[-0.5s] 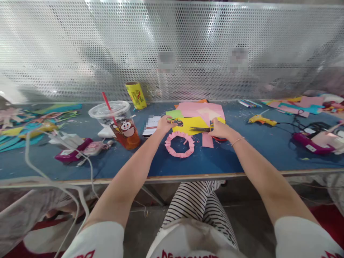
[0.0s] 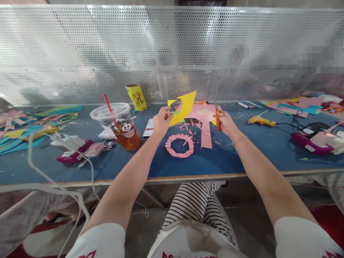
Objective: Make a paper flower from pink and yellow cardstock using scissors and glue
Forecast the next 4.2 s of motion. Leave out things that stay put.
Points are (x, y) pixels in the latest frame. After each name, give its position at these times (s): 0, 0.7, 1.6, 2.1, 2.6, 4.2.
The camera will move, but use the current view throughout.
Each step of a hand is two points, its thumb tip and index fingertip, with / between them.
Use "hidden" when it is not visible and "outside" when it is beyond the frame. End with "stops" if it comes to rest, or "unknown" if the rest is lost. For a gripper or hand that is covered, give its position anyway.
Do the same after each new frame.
orange and yellow handled scissors: (218, 118) (226, 113) (226, 110) (207, 120) (202, 123) (206, 121)
yellow cardstock sheet with round hole: (184, 107) (199, 106) (191, 99) (168, 83) (176, 87) (191, 85)
left hand: (172, 116)/(171, 109) (180, 117)/(171, 106) (180, 119)/(179, 117) (169, 110)/(169, 109) (174, 111)/(174, 112) (183, 118)/(183, 121)
right hand: (214, 117)/(216, 111) (216, 114)/(221, 110) (218, 112)/(221, 108) (202, 122)/(203, 118) (197, 129)/(198, 122) (202, 120)/(200, 114)

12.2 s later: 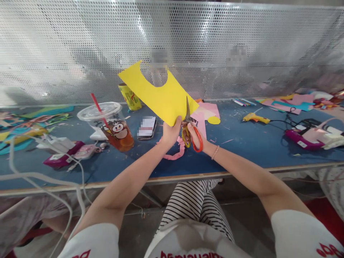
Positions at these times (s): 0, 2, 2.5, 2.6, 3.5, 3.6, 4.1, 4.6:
yellow cardstock sheet with round hole: (160, 97) hidden (166, 98) (165, 96) (171, 91) (171, 92) (173, 95) (174, 95)

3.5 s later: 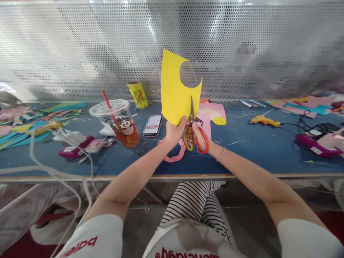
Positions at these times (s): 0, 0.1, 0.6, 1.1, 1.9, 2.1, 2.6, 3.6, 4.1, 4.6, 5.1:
yellow cardstock sheet with round hole: (177, 90) (178, 90) (179, 93) (181, 94) (183, 95) (182, 96) (185, 98) (187, 101) (188, 103) (189, 106) (188, 107)

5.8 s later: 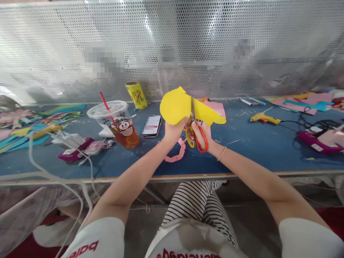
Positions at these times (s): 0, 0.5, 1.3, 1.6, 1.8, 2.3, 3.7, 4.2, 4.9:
yellow cardstock sheet with round hole: (205, 113) (196, 113) (188, 111) (164, 102) (168, 97) (158, 104) (181, 99) (185, 124) (182, 132)
large yellow paper circle: (176, 107) (172, 100) (170, 105) (174, 108) (172, 105) (177, 107) stops
left hand: (189, 116)/(184, 121) (179, 110)/(178, 114) (183, 112)/(182, 118) (185, 115)/(184, 123) (181, 111)/(180, 118) (185, 116)/(183, 120) (186, 118)/(183, 120) (183, 120)/(179, 120) (182, 122)/(178, 121)

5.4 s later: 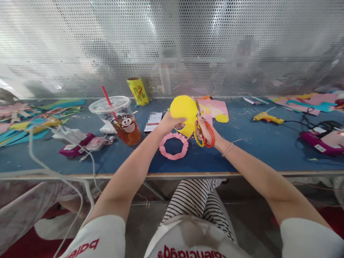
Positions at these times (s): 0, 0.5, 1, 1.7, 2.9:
orange and yellow handled scissors: (201, 123) (201, 122) (207, 125) hidden (220, 128)
large yellow paper circle: (183, 109) (180, 109) (181, 111) (194, 116) (188, 123)
pink ruffled paper ring: (174, 146) (174, 146) (174, 146) (173, 148) (188, 123)
left hand: (188, 121)/(183, 119) (182, 121)/(179, 119) (181, 123)/(178, 122) (171, 140)/(172, 138) (180, 116)/(179, 117)
right hand: (198, 116)/(196, 125) (197, 118)/(198, 126) (209, 125)/(211, 121) (199, 124)/(202, 123) (197, 123)/(198, 123)

